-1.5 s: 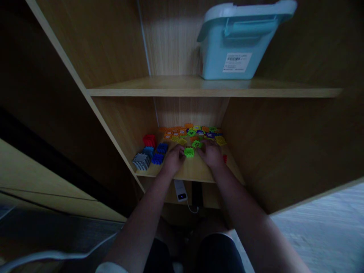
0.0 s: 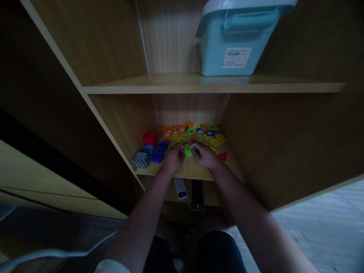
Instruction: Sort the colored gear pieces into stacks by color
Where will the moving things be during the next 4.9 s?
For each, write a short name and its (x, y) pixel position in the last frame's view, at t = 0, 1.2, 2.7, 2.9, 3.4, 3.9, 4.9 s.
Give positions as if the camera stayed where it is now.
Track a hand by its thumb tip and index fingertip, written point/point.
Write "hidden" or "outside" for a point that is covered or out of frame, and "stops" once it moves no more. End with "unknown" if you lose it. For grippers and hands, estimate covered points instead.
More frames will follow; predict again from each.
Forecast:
green gear piece: (201, 138) (201, 138) (201, 138) (201, 138) (201, 139) (202, 140) (189, 147)
right hand: (192, 152)/(189, 150) (192, 154)/(190, 149) (192, 156)/(190, 147) (196, 152)/(192, 144) (199, 145)/(198, 140) (201, 143)/(201, 140) (191, 151)/(192, 144)

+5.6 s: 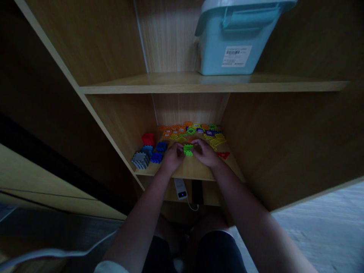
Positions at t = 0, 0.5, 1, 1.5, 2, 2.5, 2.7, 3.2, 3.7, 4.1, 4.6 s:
green gear piece: (191, 130) (190, 130) (188, 136) (195, 136) (197, 136) (199, 133) (199, 133) (198, 138) (203, 135) (194, 141) (188, 143)
green gear piece: hidden (195, 126) (195, 126) (195, 126) (195, 126) (195, 132) (192, 135) (192, 135) (192, 135) hidden hidden
left hand: (182, 153)/(183, 148) (180, 152)/(182, 147) (180, 151)/(182, 148) (180, 151)/(182, 148) (180, 151)/(182, 148) (180, 152)/(182, 148) (180, 151)/(182, 147) (179, 150)/(181, 146) (180, 150)/(181, 146) (189, 152)/(185, 140) (187, 150)/(184, 142)
right hand: (191, 149)/(191, 144) (191, 140)/(187, 138) (189, 139)/(190, 136) (195, 139)/(196, 135) (197, 142)/(197, 136) (198, 137)/(200, 128) (199, 138)/(200, 127) (197, 142)/(197, 135) (201, 136)/(201, 136) (193, 144)/(194, 139) (191, 150)/(188, 139)

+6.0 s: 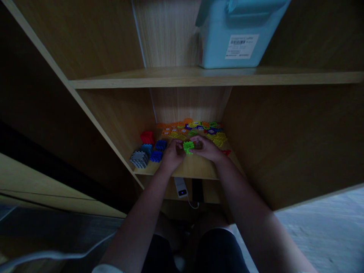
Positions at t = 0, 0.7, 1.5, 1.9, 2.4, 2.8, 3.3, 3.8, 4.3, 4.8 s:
green gear piece: hidden hidden (197, 138) (201, 136) (190, 140) (187, 140) (189, 138) (188, 145) stops
left hand: (183, 152)/(182, 143) (183, 152)/(183, 144) (181, 152)/(182, 144) (180, 150)/(181, 143) (187, 147)/(184, 136) (183, 145)/(185, 141) (183, 147)/(181, 138) (183, 152)/(183, 142) stops
right hand: (189, 151)/(190, 141) (189, 152)/(189, 142) (200, 141)/(199, 137) (201, 138)/(201, 133) (196, 140)/(191, 142) (188, 146)/(188, 139) (192, 144)/(192, 140) (191, 149)/(191, 143) stops

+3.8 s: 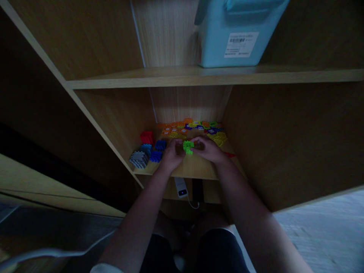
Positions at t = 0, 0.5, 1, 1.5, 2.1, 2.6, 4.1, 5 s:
right hand: (191, 149)/(191, 143) (191, 150)/(190, 143) (191, 150)/(190, 143) (192, 147)/(191, 142) (197, 140)/(196, 142) (200, 140)/(197, 142) (201, 138)/(201, 133) (199, 131)/(201, 130)

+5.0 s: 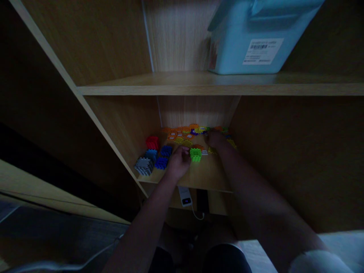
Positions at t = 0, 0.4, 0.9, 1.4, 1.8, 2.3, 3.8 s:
green gear piece: hidden hidden (212, 127) (209, 128) (192, 149) (194, 147) (196, 149)
green gear piece: hidden hidden hidden (205, 131) (188, 150) (186, 151) (181, 147)
left hand: (187, 157)/(189, 150) (187, 157)/(189, 151) (187, 157)/(189, 151) (188, 152)/(188, 147) (188, 153)/(189, 146) (183, 155)/(187, 147) (183, 148)/(184, 144)
right hand: (205, 137)/(207, 136) (208, 137)/(210, 132) (208, 135)/(210, 128) (213, 134)/(208, 131) (197, 153)/(193, 154) (197, 154)/(196, 148) (199, 153)/(201, 150)

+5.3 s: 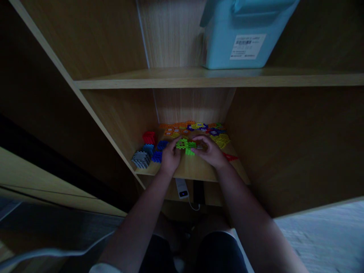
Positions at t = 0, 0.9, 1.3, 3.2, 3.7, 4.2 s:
green gear piece: (182, 144) (192, 142) stops

